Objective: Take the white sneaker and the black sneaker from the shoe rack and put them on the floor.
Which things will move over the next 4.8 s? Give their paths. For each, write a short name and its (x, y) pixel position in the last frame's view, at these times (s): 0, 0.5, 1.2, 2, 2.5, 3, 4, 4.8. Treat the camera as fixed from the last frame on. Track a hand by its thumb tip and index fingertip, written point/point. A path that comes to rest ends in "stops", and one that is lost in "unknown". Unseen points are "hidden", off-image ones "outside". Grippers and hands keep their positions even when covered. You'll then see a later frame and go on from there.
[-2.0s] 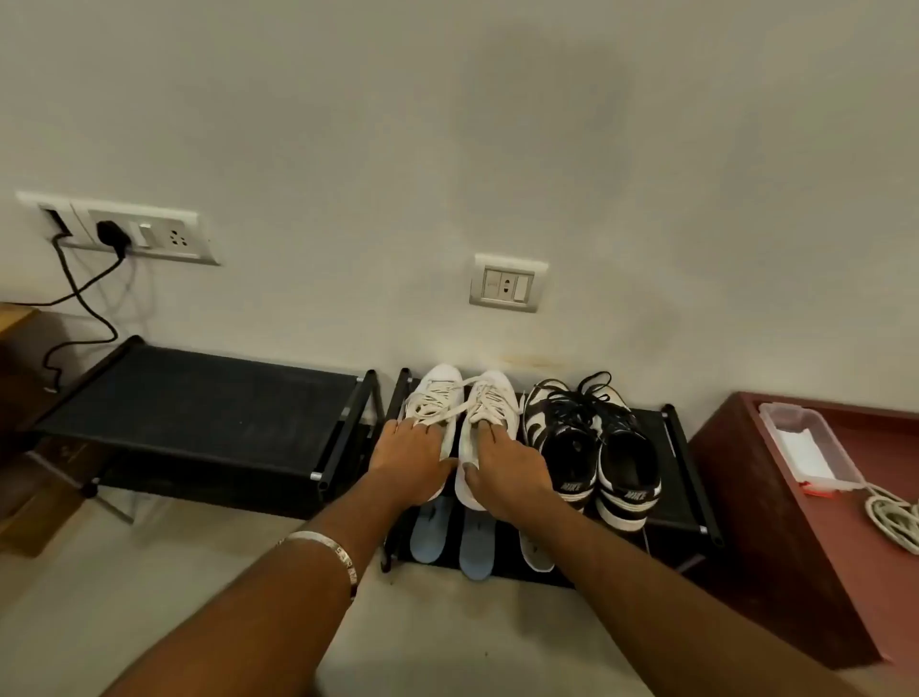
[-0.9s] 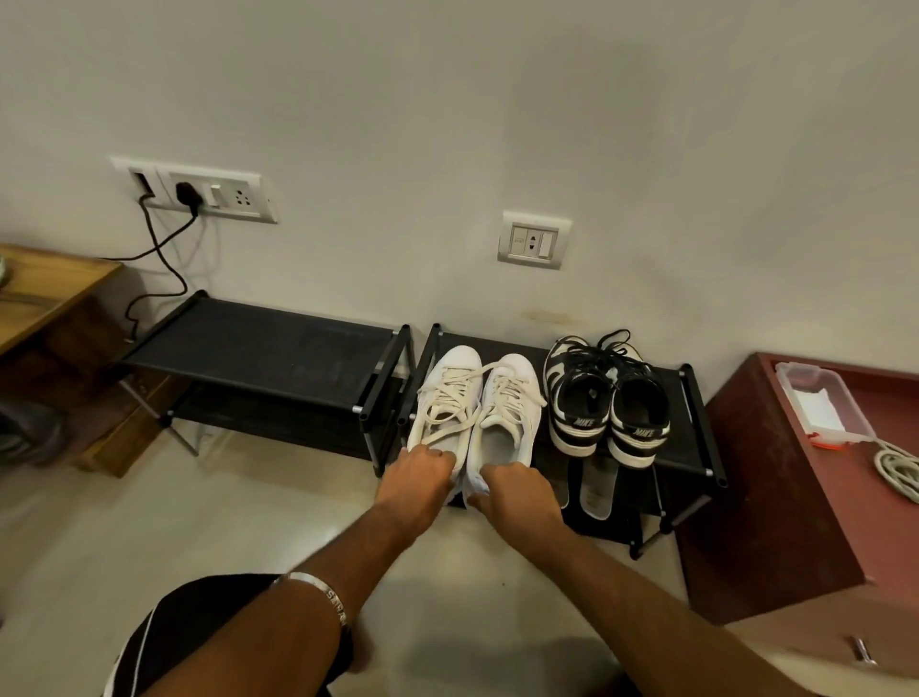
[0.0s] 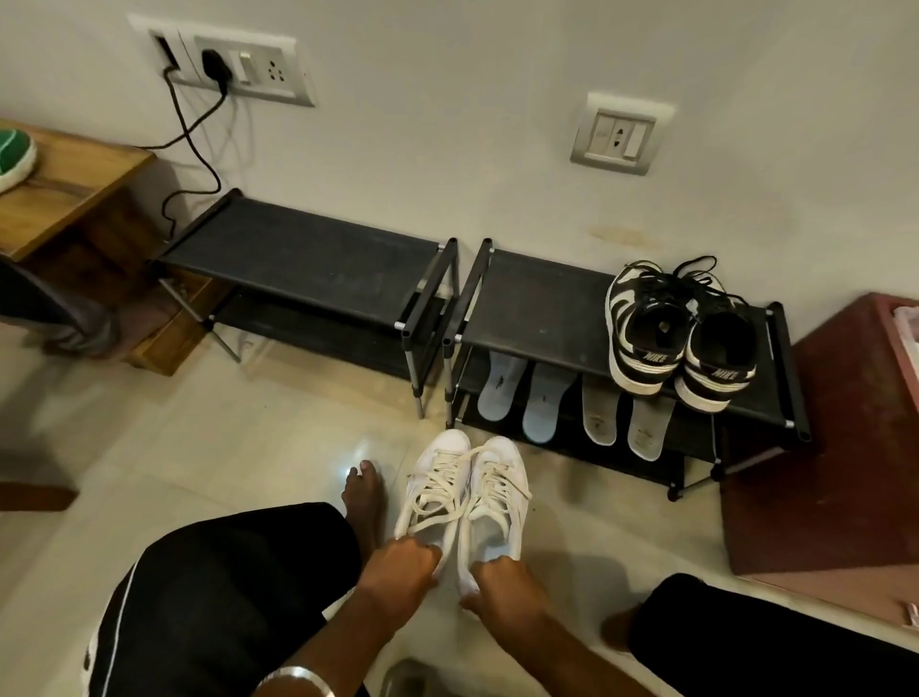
white sneaker: (435, 496) (454, 460) (468, 441) (475, 450) stops
white sneaker: (494, 506) (499, 473) (508, 455) (513, 471) stops
black and white sneaker: (648, 326) (648, 326) (648, 326) (648, 326) (648, 326) (645, 314) (643, 351) (607, 471)
black and white sneaker: (714, 342) (714, 342) (714, 342) (714, 342) (714, 342) (711, 328) (712, 373) (681, 496)
left hand: (442, 569)/(437, 559) (455, 514)/(455, 504) (468, 483)/(473, 476) (499, 471)/(501, 455) (573, 413)/(577, 400) (677, 381)/(675, 350) (646, 419)/(662, 414) (617, 582)/(623, 566)
right hand: (460, 597)/(475, 582) (472, 537)/(480, 537) (491, 496)/(494, 492) (516, 486)/(514, 470) (610, 441)/(612, 420) (708, 391)/(717, 356) (708, 437)/(709, 433) (666, 596)/(664, 599)

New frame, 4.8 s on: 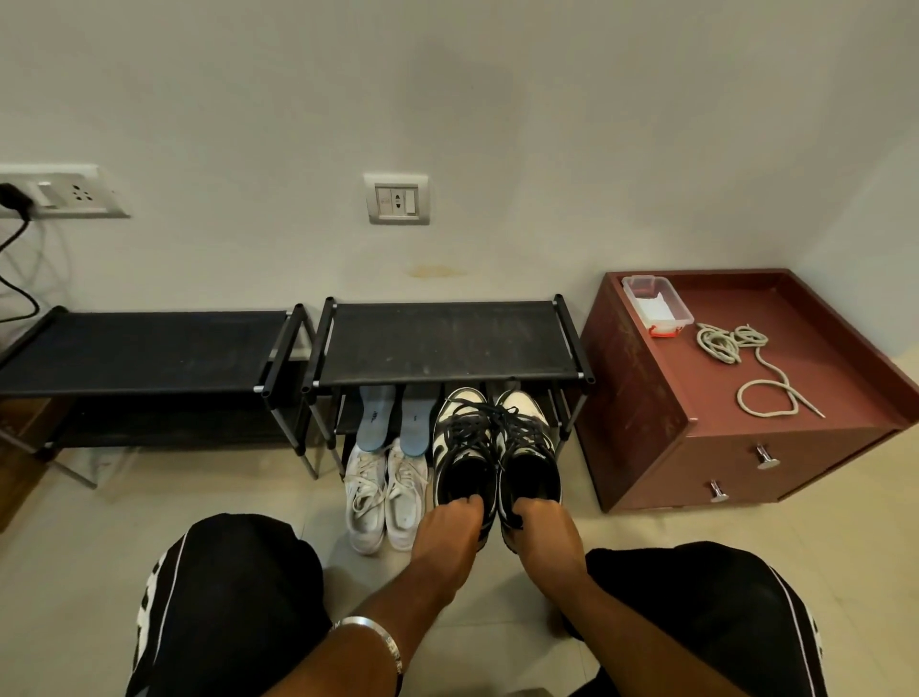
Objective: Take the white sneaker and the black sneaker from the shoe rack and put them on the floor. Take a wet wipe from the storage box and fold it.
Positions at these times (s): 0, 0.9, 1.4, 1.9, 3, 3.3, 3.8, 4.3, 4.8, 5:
black and white sneaker: (465, 453) (451, 518) (450, 494) (450, 487) (450, 481) (454, 475) stops
black and white sneaker: (527, 454) (506, 521) (499, 502) (495, 493) (491, 484) stops
left hand: (468, 523)/(472, 510) (451, 564)/(455, 555) (453, 520)/(457, 514) (452, 498)/(457, 485) (465, 504)/(466, 486) (468, 470)/(469, 451) (509, 410)/(510, 382) (596, 359)/(598, 329) (616, 332)/(619, 309) (612, 338)/(615, 317)
right hand: (513, 523)/(512, 526) (499, 560)/(499, 563) (493, 522)/(488, 526) (493, 500)/(486, 500) (486, 498)/(477, 492) (498, 470)/(493, 461) (540, 414)/(539, 394) (638, 354)/(634, 352) (665, 315)/(665, 310) (668, 311)/(659, 310)

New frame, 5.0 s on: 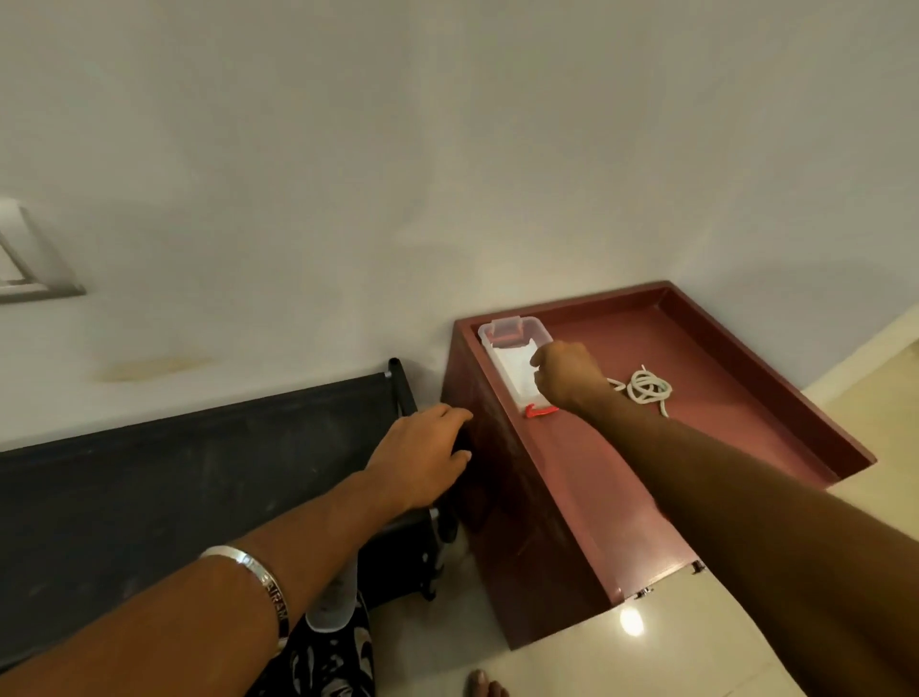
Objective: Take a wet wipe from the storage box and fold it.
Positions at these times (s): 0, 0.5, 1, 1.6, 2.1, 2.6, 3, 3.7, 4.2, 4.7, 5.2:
white wet wipe: hidden hidden hidden hidden hidden (515, 362) (521, 358) (530, 369) (532, 369) (529, 369) (521, 362)
left hand: (472, 448)/(473, 406) (471, 427)/(475, 394) (478, 430)/(482, 397) (473, 434)/(477, 399) (471, 432)/(475, 398) (493, 387)/(495, 368) (516, 364)/(518, 351) (527, 381)/(525, 355) (532, 379)/(527, 355) (519, 375)/(517, 355) (529, 385)/(529, 373)
right hand: (548, 374)/(536, 370) (530, 366)/(523, 362) (520, 376)/(519, 363) (536, 361)/(529, 362) (546, 350)/(532, 346) (532, 368)/(534, 380) (541, 364)/(543, 373) (539, 374)/(535, 350) (547, 375)/(535, 349) (534, 385)/(530, 384) (532, 361)/(527, 367)

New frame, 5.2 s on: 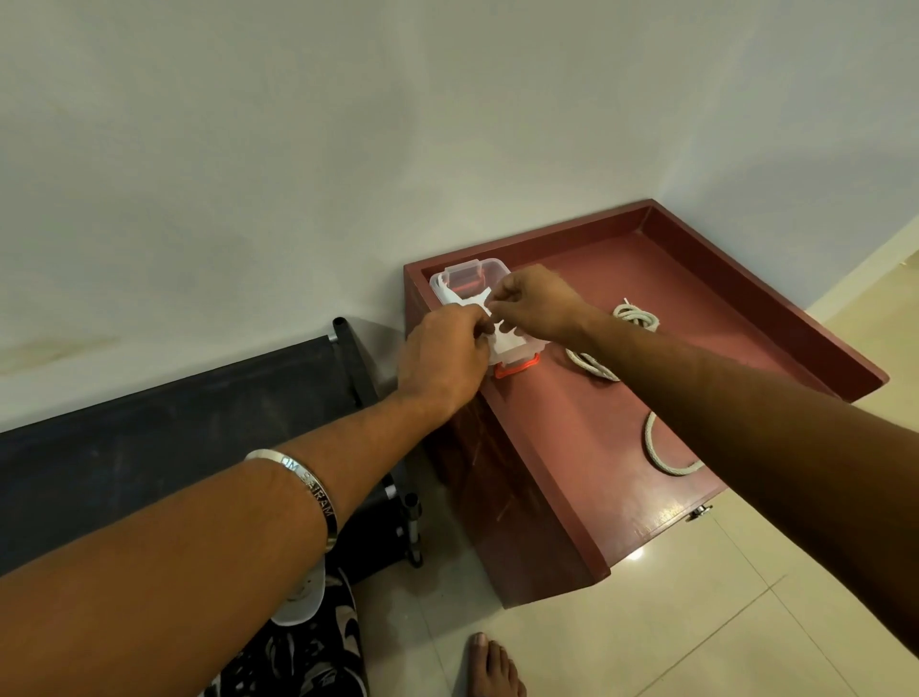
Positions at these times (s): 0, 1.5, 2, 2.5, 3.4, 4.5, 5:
white wet wipe: (481, 308) (461, 292) (479, 316) (481, 311) (501, 289) (542, 280) (565, 277)
left hand: (490, 334)/(490, 320) (480, 309)/(483, 296) (446, 281)/(448, 272) (438, 299)/(444, 274) (447, 347)/(466, 329) (479, 329)/(513, 293) (476, 338)/(487, 324)
right hand: (494, 306)/(489, 314) (461, 289)/(464, 283) (478, 282)/(476, 285) (505, 276)/(494, 283) (552, 261)/(537, 276) (592, 246)/(581, 255) (616, 228)/(597, 239)

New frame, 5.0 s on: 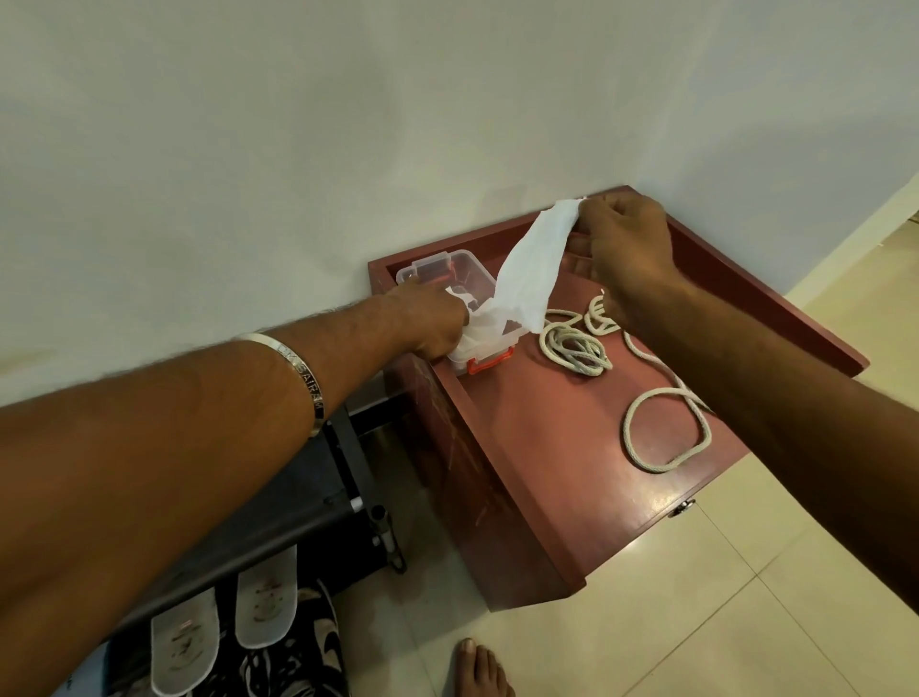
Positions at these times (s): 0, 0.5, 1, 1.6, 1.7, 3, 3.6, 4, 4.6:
white wet wipe: (534, 270) (567, 225) (501, 224) (85, 388) (15, 425) outside (45, 621) (51, 618) (64, 618)
left hand: (446, 336)/(459, 321) (446, 336)/(454, 321) (389, 263)/(416, 271) (7, 381)/(138, 387) outside/(80, 427) outside outside/(7, 593) outside outside/(31, 590)
right hand: (585, 217)/(565, 228) (623, 165)/(602, 169) (552, 151)/(531, 161) outside outside (62, 586)/(26, 570) (74, 595)/(90, 561) (101, 594)/(72, 574) (173, 579)/(80, 615)

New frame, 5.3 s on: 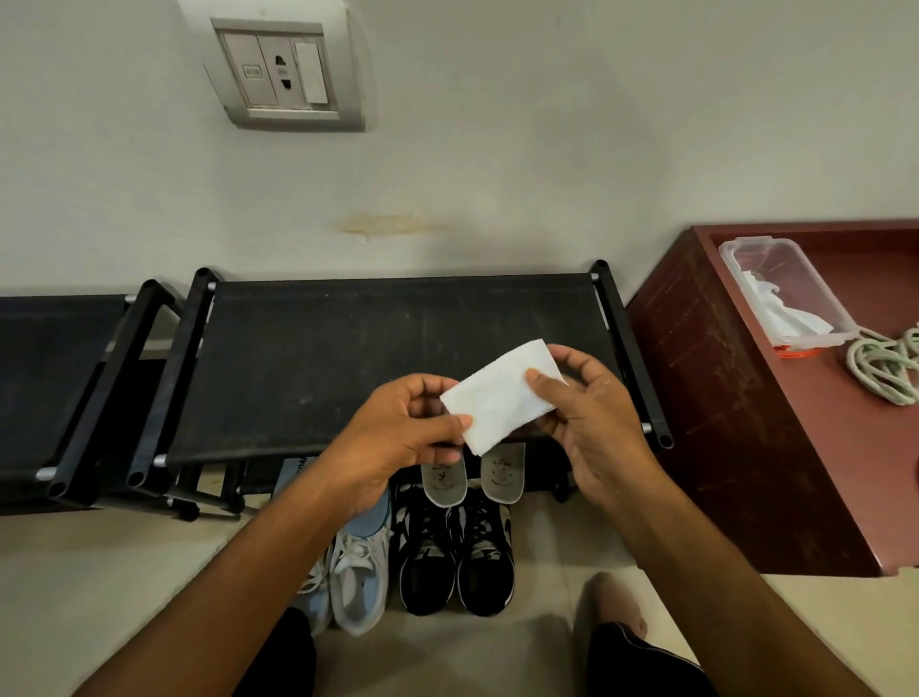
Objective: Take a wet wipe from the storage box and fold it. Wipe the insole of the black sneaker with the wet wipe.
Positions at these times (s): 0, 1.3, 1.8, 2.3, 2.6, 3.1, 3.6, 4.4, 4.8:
white wet wipe: (503, 395) (491, 418) (478, 398) (484, 398) (487, 409) (488, 412) (522, 400) (537, 465) (576, 441)
left hand: (470, 415)/(469, 392) (470, 387)/(479, 390) (459, 389)/(463, 372) (466, 412)/(464, 381) (472, 412)/(475, 392) (464, 406)/(467, 396) (446, 414)/(451, 418) (442, 484)/(448, 481) (504, 492)/(502, 496)
right hand: (522, 379)/(534, 353) (516, 410)/(503, 357) (495, 405)/(501, 377) (496, 398)/(502, 377) (493, 403)/(493, 390) (494, 398)/(482, 390) (521, 389)/(521, 386) (533, 456)/(537, 447) (576, 433)/(575, 422)

